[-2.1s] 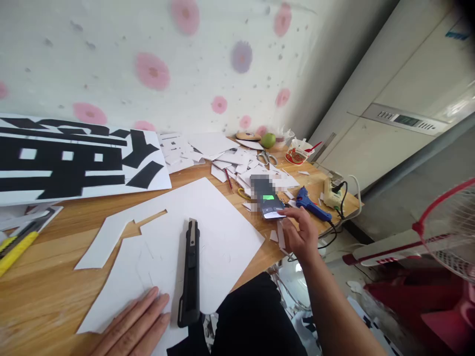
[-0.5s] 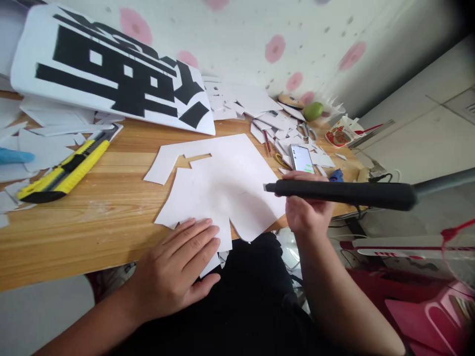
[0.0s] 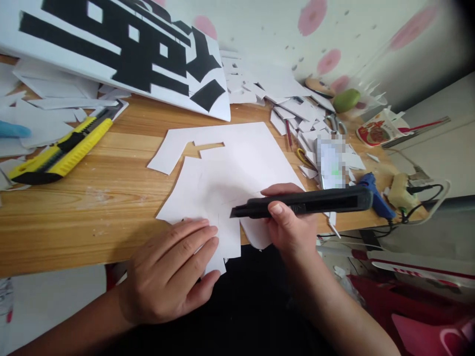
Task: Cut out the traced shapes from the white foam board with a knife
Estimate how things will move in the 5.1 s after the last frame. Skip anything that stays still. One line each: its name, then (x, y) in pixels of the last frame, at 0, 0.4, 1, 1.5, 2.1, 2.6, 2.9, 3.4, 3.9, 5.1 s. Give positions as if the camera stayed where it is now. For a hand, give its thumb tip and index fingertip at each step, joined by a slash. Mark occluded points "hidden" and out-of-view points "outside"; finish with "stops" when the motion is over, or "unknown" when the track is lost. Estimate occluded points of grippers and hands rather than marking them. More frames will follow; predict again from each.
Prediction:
black utility knife: (304, 203) (294, 205) (289, 205) (292, 211) (293, 210) (291, 222) (292, 217) (295, 212) (291, 206) (298, 193)
left hand: (215, 265)/(217, 242) (213, 251)/(219, 236) (213, 250)/(222, 227) (209, 249)/(222, 227) (209, 248)/(221, 227) (210, 245)/(222, 222) (209, 244)/(221, 224) stops
right hand: (267, 202)/(265, 195) (237, 211)/(245, 207) (236, 211)/(242, 208) (237, 216)/(243, 210) (238, 218)/(244, 209) (234, 225)/(239, 217) (240, 225)/(243, 216) (248, 225)/(250, 217) (239, 221)/(242, 210) (259, 217)/(259, 207)

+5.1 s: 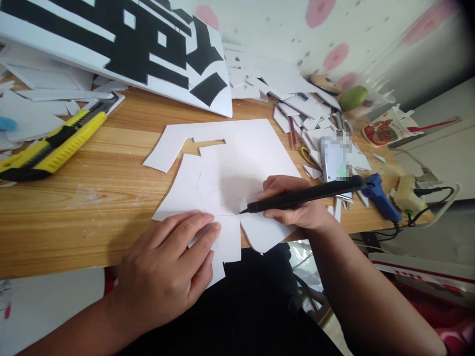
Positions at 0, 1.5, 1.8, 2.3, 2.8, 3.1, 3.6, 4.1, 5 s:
black utility knife: (303, 196) (305, 249) (306, 258) (310, 254) (337, 200) (307, 192) (294, 185) (293, 186) (296, 183)
left hand: (206, 245)/(219, 226) (218, 237)/(232, 215) (218, 236)/(230, 215) (218, 236)/(230, 216) (225, 242)/(232, 220) (223, 234)/(231, 215) (223, 234)/(234, 214) (218, 231)/(229, 218) (217, 229)/(230, 217)
right hand: (261, 220)/(261, 209) (249, 223)/(257, 218) (250, 225)/(255, 225) (257, 222)/(263, 217) (290, 207)/(287, 192) (271, 195)/(261, 179) (255, 189)/(261, 194) stops

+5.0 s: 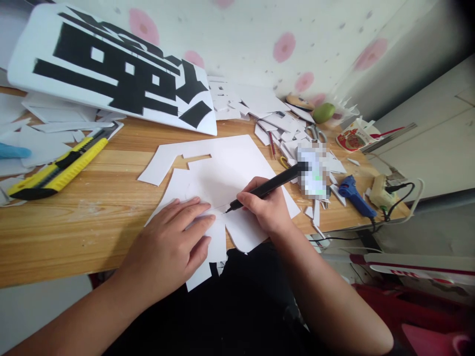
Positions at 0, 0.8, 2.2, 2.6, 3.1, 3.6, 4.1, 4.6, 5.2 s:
black utility knife: (268, 187) (276, 183) (295, 231) (291, 235) (291, 238) (285, 246) (288, 241) (295, 243) (309, 231)
left hand: (204, 233)/(215, 221) (203, 232)/(215, 221) (222, 227)/(234, 211) stops
right hand: (235, 194)/(244, 200) (245, 190)/(253, 195) (258, 211)/(264, 206) (254, 211)/(261, 209) (255, 211)/(261, 211) (248, 218)/(257, 219) (252, 221)/(258, 220) (256, 229)/(262, 228) (269, 233)/(269, 227)

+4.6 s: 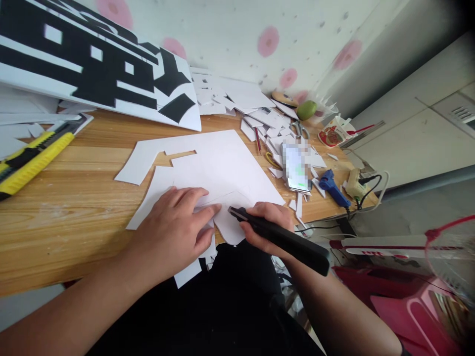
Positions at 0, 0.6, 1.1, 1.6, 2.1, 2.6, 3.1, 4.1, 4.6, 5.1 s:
black utility knife: (278, 234) (291, 223) (310, 209) (328, 237) (303, 222) (275, 208) (272, 209) (282, 198) (320, 219) (241, 270)
white foam board with traced shapes: (203, 185) (203, 185) (203, 185) (206, 183) (196, 189) (196, 189) (196, 189) (196, 189) (196, 189) (194, 194)
left hand: (209, 224)/(218, 207) (210, 224)/(219, 208) (209, 223)/(218, 207) (226, 249)/(238, 226) (206, 249)/(218, 233) (209, 248)/(218, 226) (209, 247)/(219, 222) (205, 245)/(218, 228) (200, 255)/(215, 238) (200, 304)/(204, 289)
right hand: (242, 224)/(247, 222) (254, 227)/(255, 221) (283, 207)/(285, 204) (308, 232)/(304, 215) (274, 219)/(265, 208) (238, 209)/(243, 216) (235, 211)/(243, 217) (251, 202)/(258, 207) (295, 212)/(294, 196) (222, 250)/(219, 240)

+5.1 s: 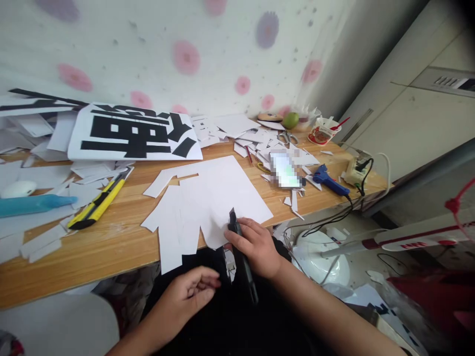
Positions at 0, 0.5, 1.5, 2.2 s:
black utility knife: (243, 257) (236, 274) (264, 260) (272, 278)
white foam board with traced shapes: (202, 205) (197, 214) (189, 187) (192, 204)
left hand: (215, 289)/(220, 281) (209, 256)/(211, 231) (168, 239)/(170, 214) (176, 246)/(177, 219)
right hand: (227, 243)/(223, 235) (226, 256)/(216, 249) (245, 240)/(256, 226) (250, 250)/(263, 233)

